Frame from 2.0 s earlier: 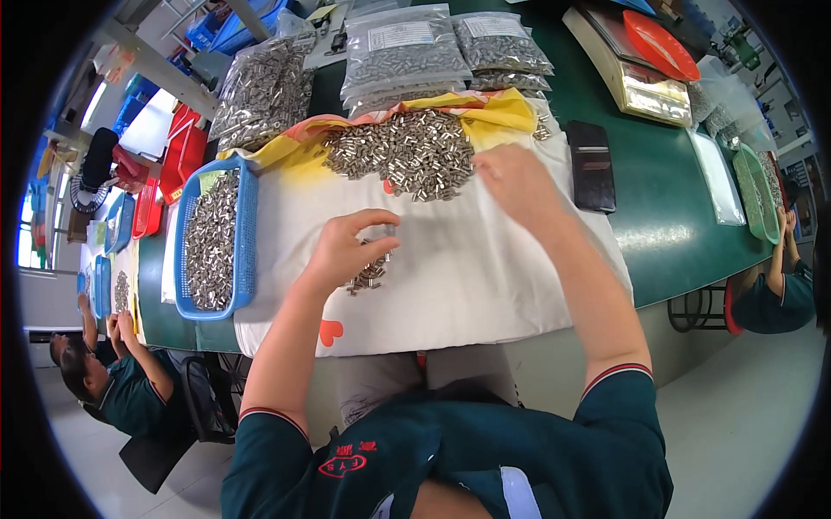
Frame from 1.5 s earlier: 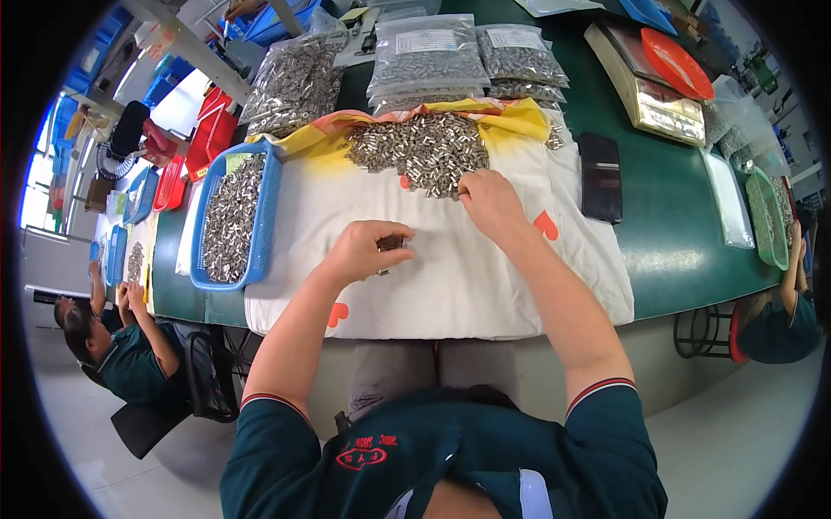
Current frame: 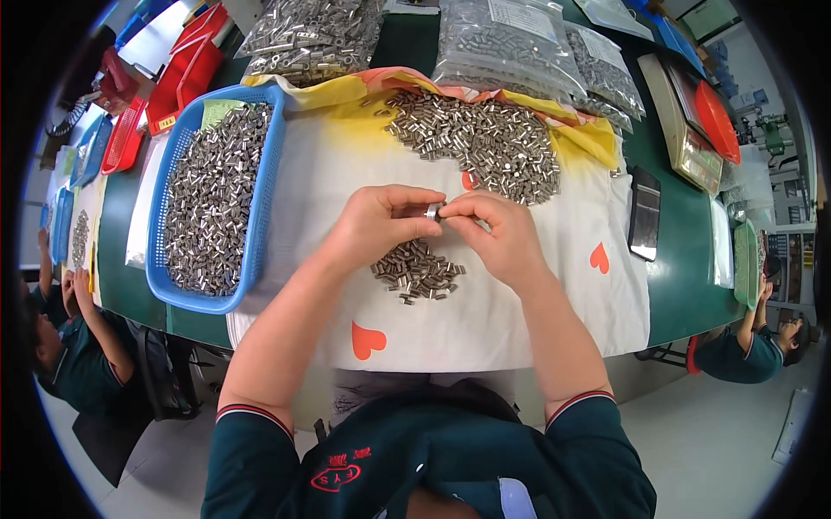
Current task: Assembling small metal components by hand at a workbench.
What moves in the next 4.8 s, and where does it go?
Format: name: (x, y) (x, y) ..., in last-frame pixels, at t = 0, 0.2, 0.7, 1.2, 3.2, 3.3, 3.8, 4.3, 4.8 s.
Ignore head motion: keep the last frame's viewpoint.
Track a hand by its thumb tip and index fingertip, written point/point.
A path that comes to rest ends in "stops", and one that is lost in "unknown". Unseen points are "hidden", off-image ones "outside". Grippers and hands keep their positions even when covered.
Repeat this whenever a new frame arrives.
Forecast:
round metal ring gauge: (434, 211) (437, 230) (440, 230) (448, 226) (450, 263) (452, 262) (441, 221) stops
left hand: (435, 228)/(439, 201) (440, 241)/(443, 213) (438, 251)/(444, 223) (446, 246)/(451, 219) (446, 282)/(454, 254) (447, 281)/(455, 253) (443, 238)/(450, 209) (440, 235)/(443, 209) (436, 240)/(440, 215)
right hand: (455, 218)/(456, 209) (456, 223)/(456, 215) (585, 243)/(580, 226) (552, 443)/(539, 444) (502, 192)/(495, 182) (496, 192)/(490, 184) (477, 198)/(476, 195) (455, 228)/(456, 222) (463, 226)/(459, 214)

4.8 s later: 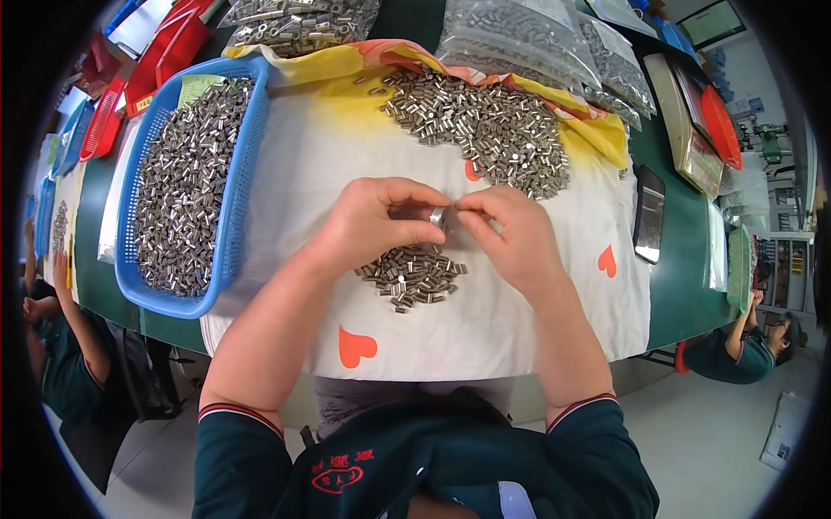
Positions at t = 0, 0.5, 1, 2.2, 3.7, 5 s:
round metal ring gauge: (438, 215) (447, 235) (441, 210) (441, 204) (444, 218) (445, 234)
left hand: (436, 235)/(440, 206) (444, 249)/(450, 218) (441, 226)/(446, 198) (440, 220)/(447, 194) (441, 237)/(448, 209) (444, 253)/(450, 224)
right hand: (465, 219)/(461, 206) (487, 179)/(484, 173) (463, 222)/(463, 212) (469, 201)/(470, 197) (487, 191)/(487, 187) (496, 183)/(499, 181)

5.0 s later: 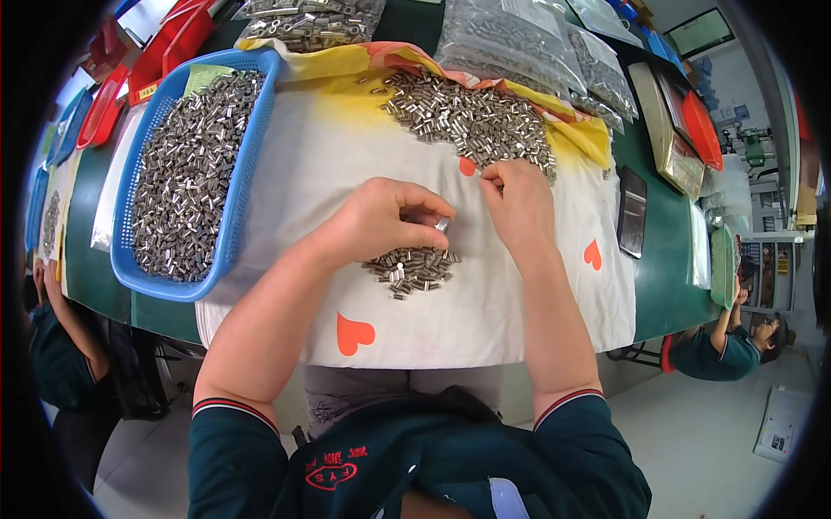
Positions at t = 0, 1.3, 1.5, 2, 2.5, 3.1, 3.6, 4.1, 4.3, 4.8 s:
round metal ring gauge: (441, 226) (442, 225) (439, 213) (439, 198) (438, 194) (441, 217) (438, 207) (438, 201) (440, 205) (437, 211)
left hand: (441, 243)/(446, 217) (442, 242)/(446, 215) (437, 233)/(442, 208) (439, 212)/(442, 189) (437, 208)/(439, 184) (436, 237)/(442, 209) (436, 227)/(444, 201) (437, 217)/(441, 191) (436, 219)/(442, 194) (432, 227)/(439, 202)
right hand: (489, 180)/(491, 179) (488, 172)/(493, 163) (485, 178)/(486, 171) (456, 211)/(455, 203) (453, 206)/(453, 199) (510, 194)/(511, 185) (480, 204)/(480, 196) (455, 211)/(454, 203) (454, 218)/(457, 208) (524, 213)/(524, 208)

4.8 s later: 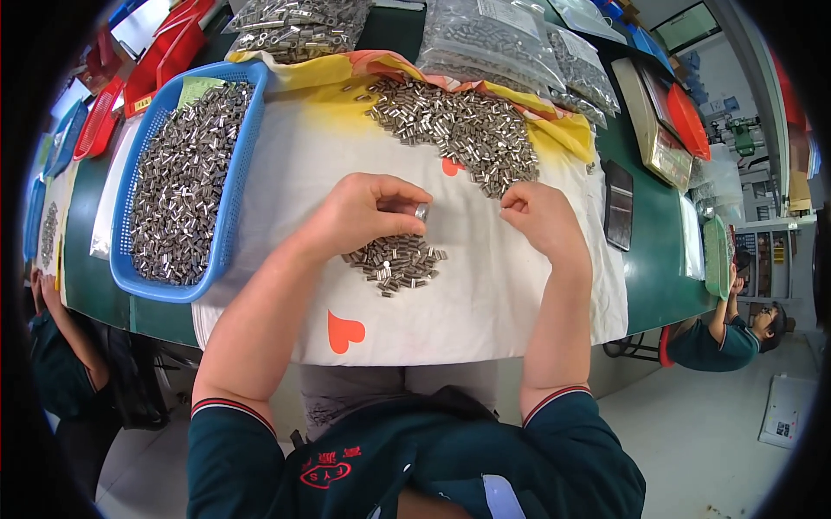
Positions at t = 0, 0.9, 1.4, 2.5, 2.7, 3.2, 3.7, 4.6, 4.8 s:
right hand: (509, 211)/(509, 206) (442, 211)/(442, 206) (502, 196)/(505, 190) (438, 217)/(440, 211) (436, 218)/(439, 210) (441, 215)/(442, 208) (471, 200)/(475, 196) (439, 213)/(438, 204) (436, 211)/(437, 203)

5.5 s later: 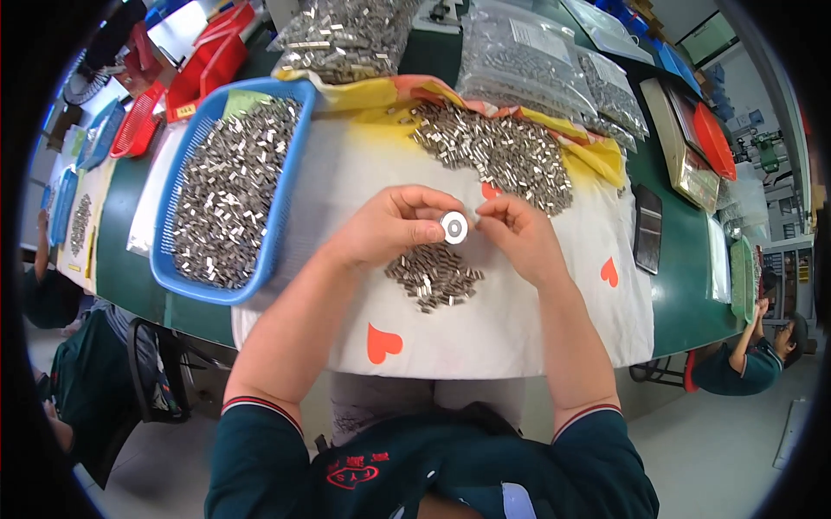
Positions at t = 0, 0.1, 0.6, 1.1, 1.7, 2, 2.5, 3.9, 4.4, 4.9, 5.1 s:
round metal ring gauge: (454, 227) (450, 222) (436, 195) (392, 196) (391, 213) (390, 222) (389, 236) stops
handful of small metal sleeves: (434, 276) (434, 276) (434, 276) (416, 281) (410, 291) (405, 288) (424, 294) (441, 295) (441, 295) (444, 304) (449, 305)
left hand: (439, 231)/(457, 208) (435, 220)/(456, 200) (415, 186)/(435, 171) (390, 204)/(395, 184) (407, 237)/(406, 222) (401, 245)/(401, 228) (349, 315)/(343, 296) (349, 326)/(343, 314) (364, 397)/(367, 387) (455, 363)/(466, 365) (460, 356)/(472, 357)
right hand: (479, 222)/(478, 213) (475, 225)/(472, 218) (473, 222)/(472, 201) (415, 298)/(405, 256) (422, 306)/(418, 281) (423, 302)/(424, 289) (430, 269)/(440, 265) (356, 179)/(358, 172) (431, 182)/(430, 164) (447, 310)/(451, 286) (451, 310)/(458, 293)

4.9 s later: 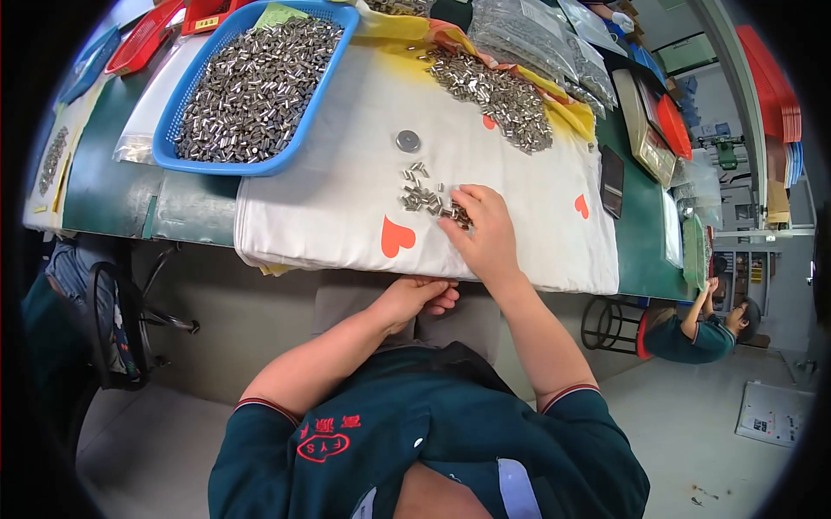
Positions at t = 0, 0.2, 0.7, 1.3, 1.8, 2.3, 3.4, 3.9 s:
handful of small metal sleeves: (448, 210) (452, 212) (476, 225) (480, 248) (485, 254) hidden (424, 299) (419, 289)
left hand: (444, 282)/(453, 286) (450, 275)/(460, 278) (460, 269)/(472, 273) (469, 261)/(490, 267) (469, 260)/(492, 263) (473, 266)/(494, 271) (430, 278)/(449, 283) (420, 260)/(443, 262)
right hand: (448, 217)/(454, 195) (452, 219)/(459, 203) (467, 223)/(477, 204) (467, 237)/(471, 229) (473, 244)/(475, 238) (473, 287)/(476, 280) (421, 209)/(421, 188) (420, 224)/(419, 212)

